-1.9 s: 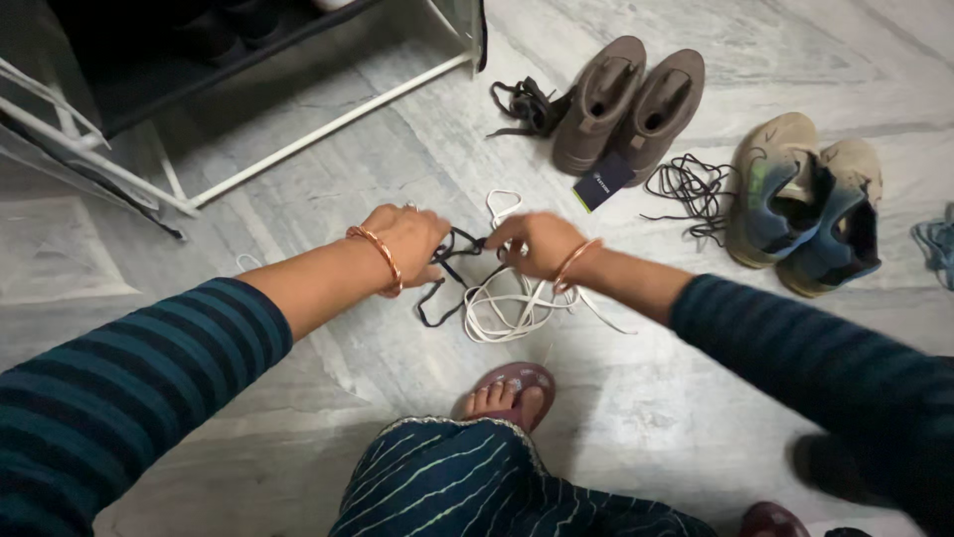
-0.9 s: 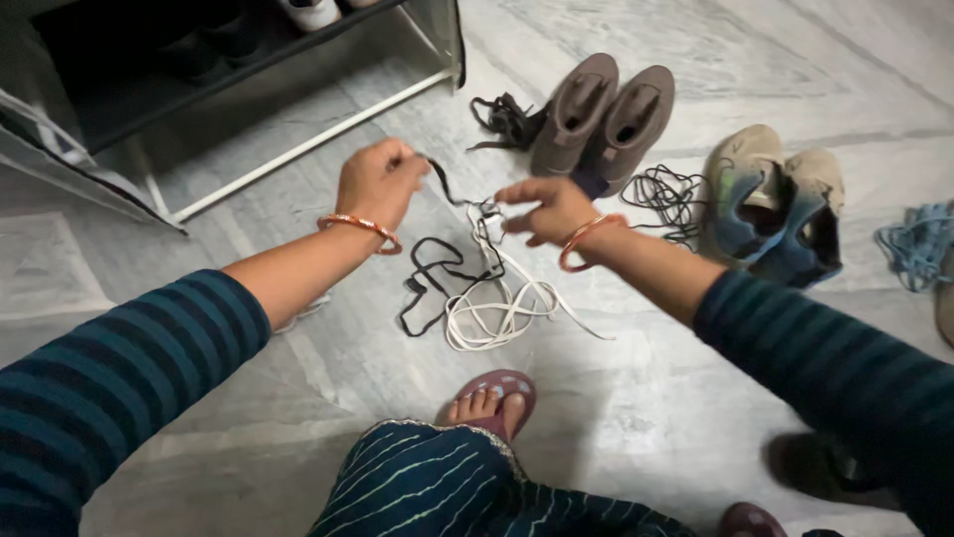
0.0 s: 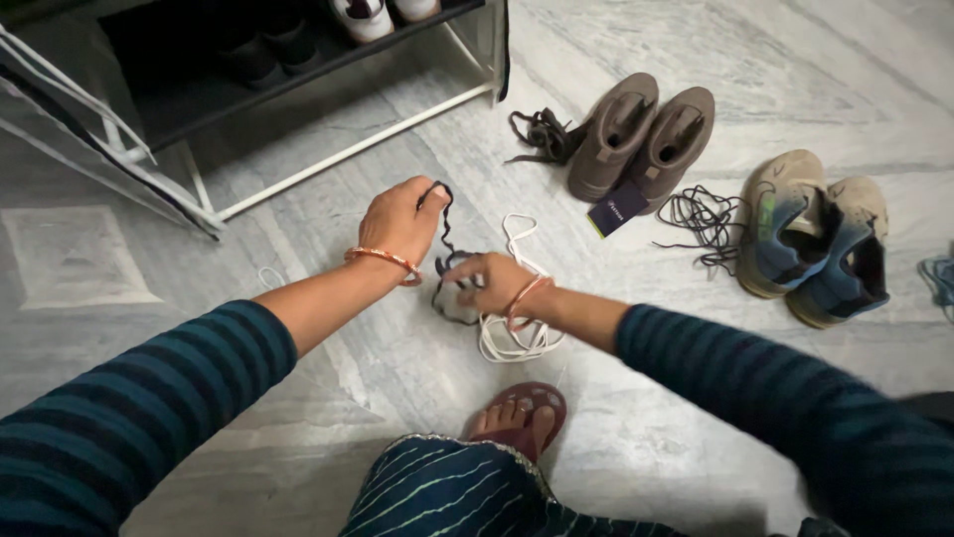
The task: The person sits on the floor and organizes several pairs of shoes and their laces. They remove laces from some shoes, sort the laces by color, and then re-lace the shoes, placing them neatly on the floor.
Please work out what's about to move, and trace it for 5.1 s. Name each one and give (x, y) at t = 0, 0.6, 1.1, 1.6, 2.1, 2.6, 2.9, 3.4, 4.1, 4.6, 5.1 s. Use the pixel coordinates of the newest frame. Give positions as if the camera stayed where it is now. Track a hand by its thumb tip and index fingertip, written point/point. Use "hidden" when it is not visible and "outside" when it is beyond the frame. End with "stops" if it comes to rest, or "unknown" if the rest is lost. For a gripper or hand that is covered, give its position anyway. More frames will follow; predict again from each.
black flat shoelaces: (450, 268) (559, 201) (880, 161) outside outside outside outside outside (845, 423) (843, 487) (835, 456)
left hand: (442, 191)/(432, 204) (578, 134)/(568, 149) outside/(949, 84) (907, 179)/(875, 207) outside outside/(932, 382) outside outside (857, 381)/(841, 354) (844, 377)/(826, 351) (823, 396)/(810, 370)
right hand: (461, 303)/(446, 279) (615, 118)/(593, 93) (772, 230)/(760, 189) outside outside outside outside outside (842, 451)/(827, 423) (851, 525)/(835, 496) (920, 509)/(919, 504)

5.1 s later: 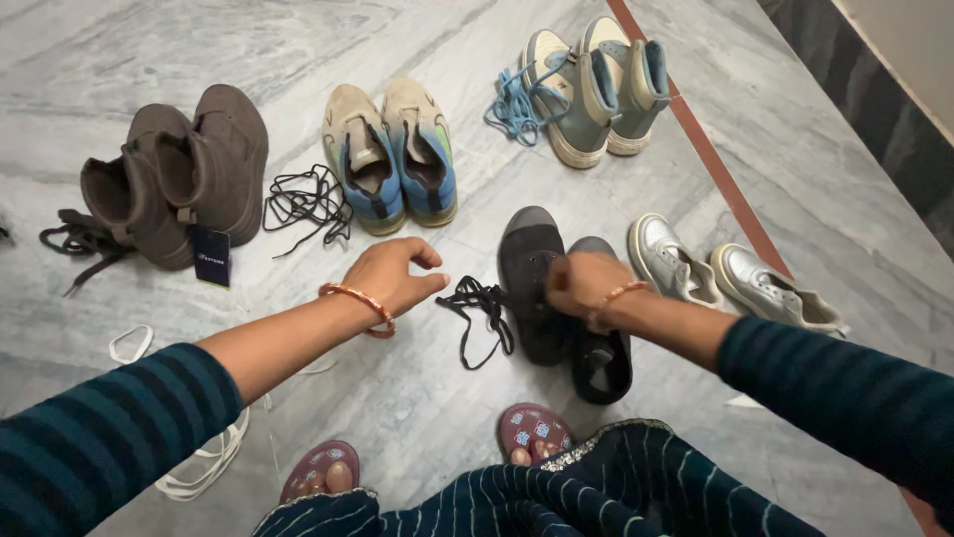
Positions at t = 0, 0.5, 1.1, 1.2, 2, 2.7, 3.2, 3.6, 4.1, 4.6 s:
white shoelaces: (206, 447) (206, 447) (206, 447) (206, 447) (206, 447) (180, 444) (191, 400) (168, 432) (196, 385) (196, 440)
black canvas shoe: (599, 325) (602, 318) (591, 288) (589, 291) (613, 285) stops
left hand: (442, 281)/(431, 264) (455, 296)/(445, 278) (471, 303)/(461, 288) (458, 307)/(449, 288) (235, 400)/(214, 369) (230, 426)/(203, 362) (216, 383)/(209, 392) (239, 299)/(235, 318) (132, 371)/(100, 409) (170, 414)/(147, 415)
right hand: (558, 295)/(561, 288) (620, 315)/(637, 312) (613, 284)/(619, 277) (580, 270)/(579, 248) (338, 390)/(284, 383) (219, 374)/(211, 370) (322, 208)/(322, 206) (245, 403)/(214, 345) (255, 314)/(270, 307) (283, 392)/(251, 382)

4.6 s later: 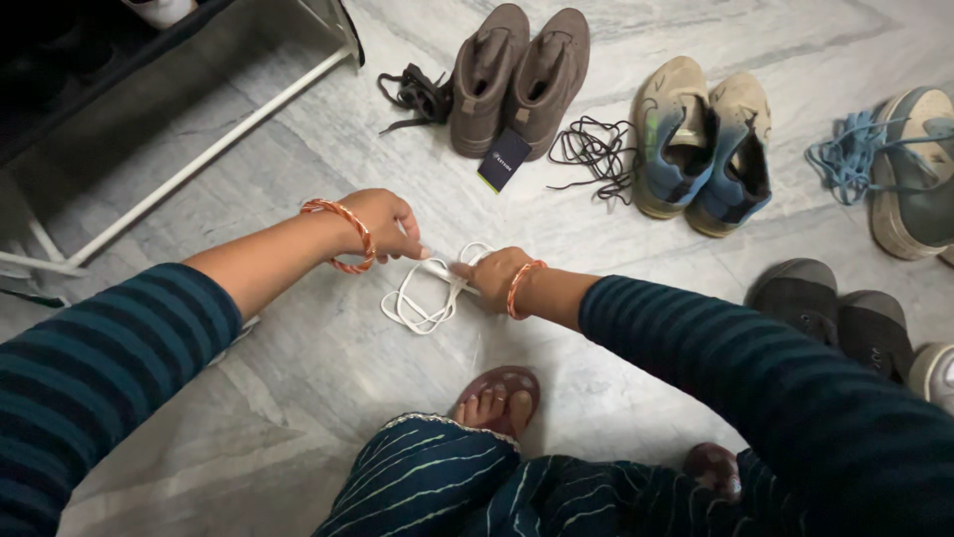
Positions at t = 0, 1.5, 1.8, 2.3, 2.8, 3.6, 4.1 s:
white shoelaces: (432, 289) (865, 210) outside outside outside outside outside
white low sneaker: (936, 373) (936, 373) (936, 373) (936, 373) (936, 373) outside outside
left hand: (425, 259)/(405, 250) (714, 191)/(690, 209) (824, 248)/(790, 238) outside outside outside outside
right hand: (484, 293)/(461, 270) outside outside outside outside outside outside

